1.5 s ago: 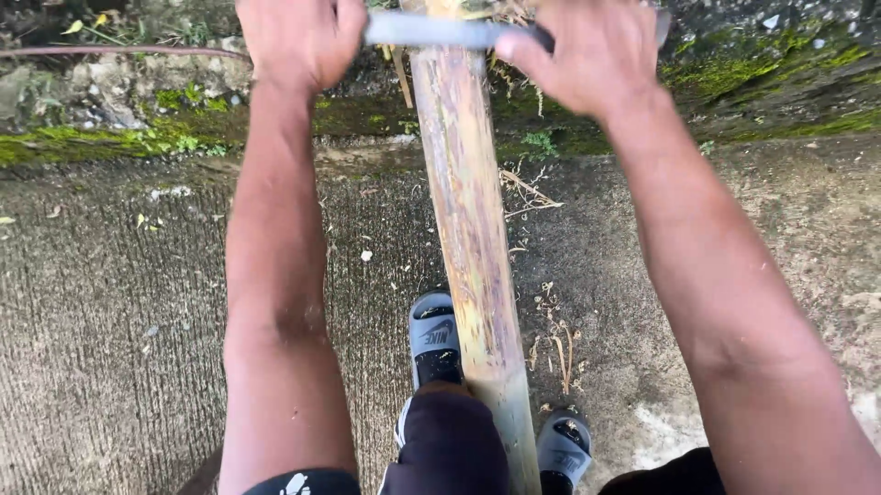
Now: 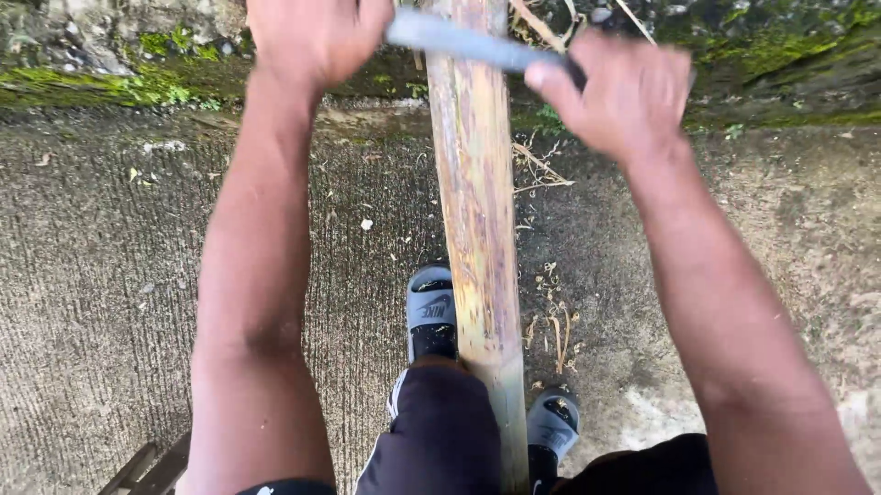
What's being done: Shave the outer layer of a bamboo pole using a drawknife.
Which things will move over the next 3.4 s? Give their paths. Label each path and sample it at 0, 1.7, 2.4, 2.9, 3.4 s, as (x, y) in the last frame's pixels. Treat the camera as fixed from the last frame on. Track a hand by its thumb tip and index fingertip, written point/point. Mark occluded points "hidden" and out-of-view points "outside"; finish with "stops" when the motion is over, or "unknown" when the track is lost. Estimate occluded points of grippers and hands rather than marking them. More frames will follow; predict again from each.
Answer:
long steel blade with dark handle: (502, 54) hidden (503, 260) (493, 163) (481, 51)

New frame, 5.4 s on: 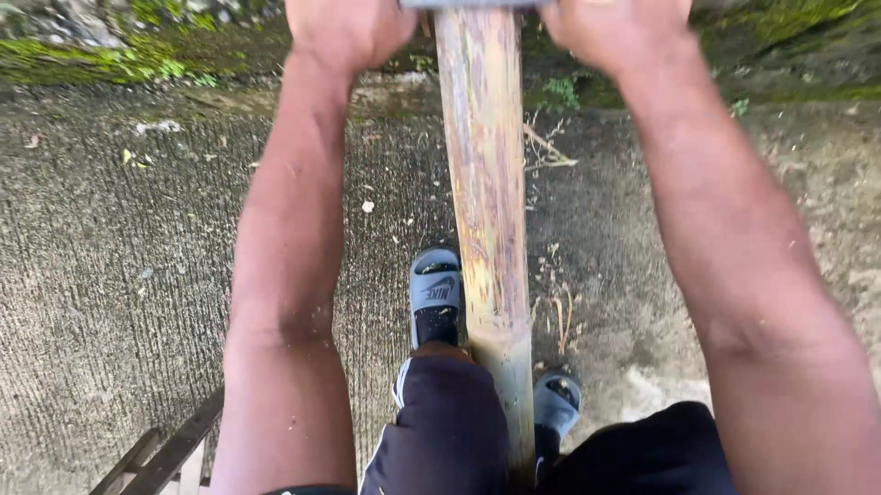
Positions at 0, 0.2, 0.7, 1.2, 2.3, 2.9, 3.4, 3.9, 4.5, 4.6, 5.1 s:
long steel blade with dark handle: (502, 3) (517, 116) (526, 322) (522, 137) hidden (535, 303) (519, 67) (524, 180) (529, 293) (532, 255) (534, 258)
left hand: (403, 8)/(390, 6) (420, 105)/(405, 112) (448, 312)/(441, 308) (430, 123)/(417, 126) (417, 35)/(402, 36) (448, 295)/(441, 294) (406, 101)/(398, 103) unknown
right hand: (547, 25)/(561, 10) (548, 106)/(566, 114) (547, 304)/(567, 319) (555, 146)/(561, 141) (549, 27)/(564, 17) (568, 283)/(573, 290) (553, 80)/(568, 79) unknown

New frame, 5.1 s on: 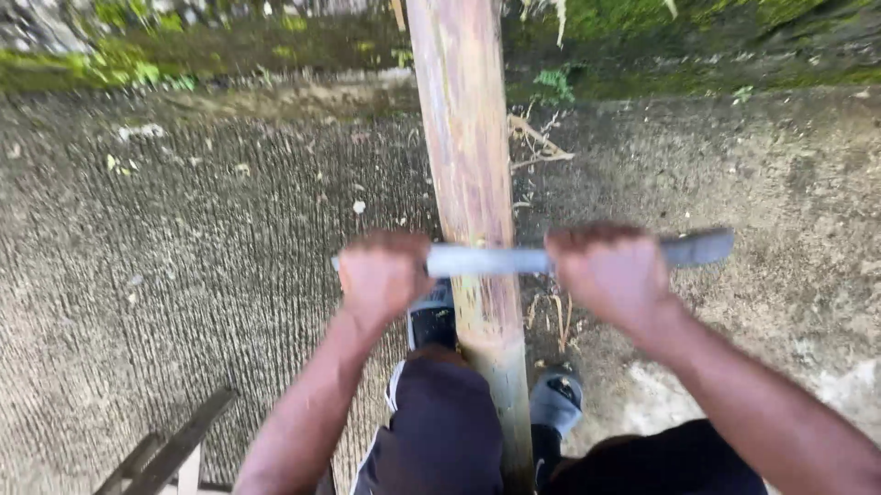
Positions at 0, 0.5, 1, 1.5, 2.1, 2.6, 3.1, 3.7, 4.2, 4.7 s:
long steel blade with dark handle: (526, 260) outside (508, 268) (520, 349) (507, 272) (514, 322) (513, 320) (525, 320) (510, 281) (493, 225)
right hand: (561, 224)/(581, 240) (519, 10)/outside (532, 268)/(548, 271) (529, 382)/(557, 363) (510, 302)/(550, 282) (513, 346)/(559, 333) (518, 337)/(555, 323) (526, 345)/(573, 323) (512, 320)/(550, 301) (487, 242)/(547, 223)

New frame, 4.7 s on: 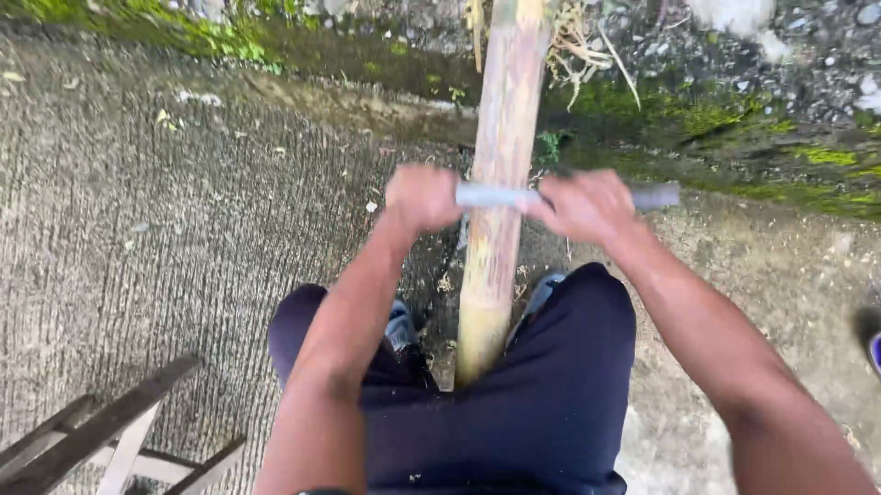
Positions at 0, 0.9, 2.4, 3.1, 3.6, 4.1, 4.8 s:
long steel blade with dark handle: (520, 198) (529, 186) (538, 165) (534, 137) (541, 86) (547, 36) (518, 188)
left hand: (458, 207)/(445, 196) (458, 218)/(443, 215) (466, 183)/(451, 185) (452, 149)/(444, 147) (462, 96)/(452, 95) (457, 71)/(454, 68) (444, 214)/(434, 213)
right hand: (520, 203)/(557, 203) (522, 212)/(573, 197) (539, 176)/(590, 168) (536, 134)/(584, 122) (548, 82)/(600, 69) (539, 48)/(596, 35) (510, 195)/(553, 179)

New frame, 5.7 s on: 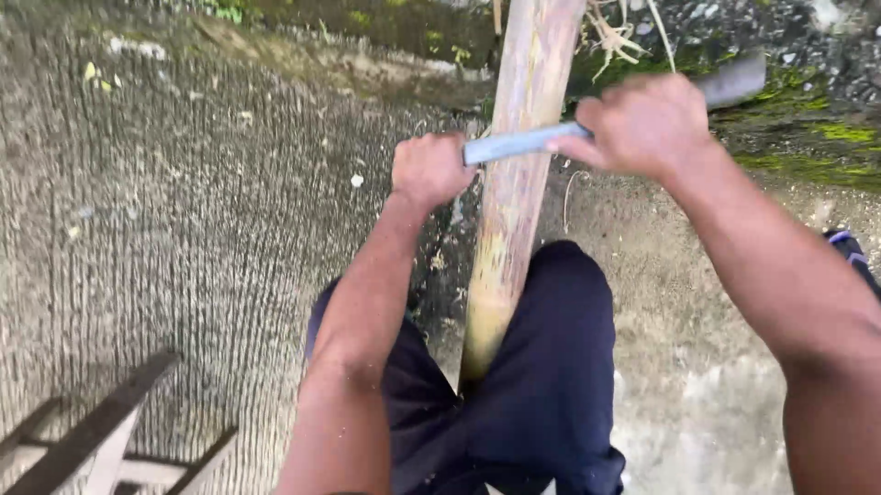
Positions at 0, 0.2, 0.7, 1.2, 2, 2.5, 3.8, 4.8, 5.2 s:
long steel blade with dark handle: (562, 135) (557, 179) (550, 184) (567, 75) (562, 28) (561, 65) (559, 100) outside (562, 95)
left hand: (470, 186)/(455, 175) (473, 201)/(459, 199) (467, 194)/(458, 191) (499, 82)/(475, 63) (525, 36)/(470, 48) (526, 74)/(471, 79) (527, 88)/(472, 87) outside (540, 82)/(485, 81)
right hand: (552, 171)/(614, 157) (550, 192)/(607, 175) (548, 191)/(605, 177) (580, 98)/(610, 94) (568, 35)/(619, 54) (566, 77)/(616, 95) (567, 96)/(617, 118) (599, 10)/(641, 25) (579, 96)/(627, 120)

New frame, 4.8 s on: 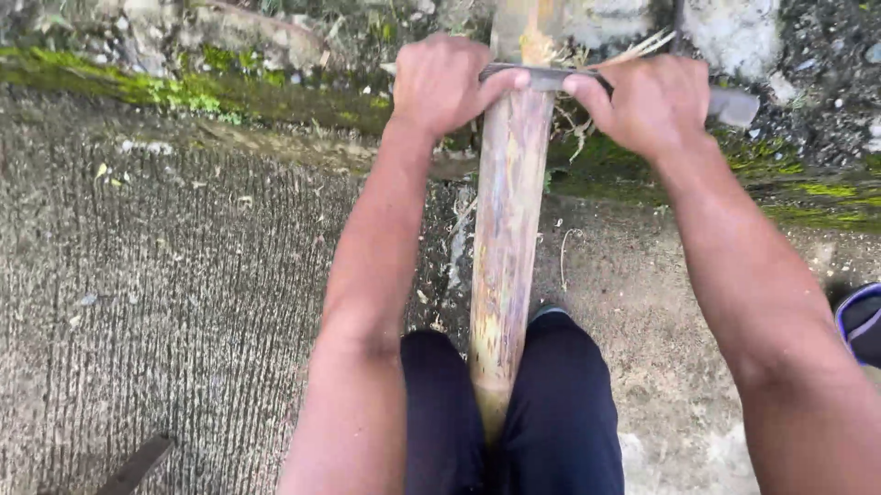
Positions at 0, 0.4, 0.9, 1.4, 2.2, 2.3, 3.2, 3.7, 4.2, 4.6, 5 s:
long steel blade with dark handle: (557, 78) (541, 174) (534, 251) (541, 197) (536, 285) (538, 203) (538, 118) (544, 83) (534, 163) (535, 214) (543, 95)
left hand: (529, 91)/(474, 88) (517, 166)/(464, 164) (503, 245)/(451, 241) (515, 200)/(463, 199) (500, 273)/(449, 271) (502, 207)/(446, 208) (505, 128)/(452, 127) (513, 99)/(457, 98) (504, 168)/(447, 173) (503, 213)/(448, 214) (518, 106)/(461, 103)
right hand: (568, 96)/(611, 104) (558, 172)/(610, 191) (543, 246)/(588, 261) (553, 207)/(598, 223) (539, 277)/(587, 293) (542, 212)/(593, 227) (545, 133)/(596, 146) (557, 104)/(599, 113) (541, 177)/(591, 190) (541, 220)/(588, 238) (546, 113)/(597, 132)

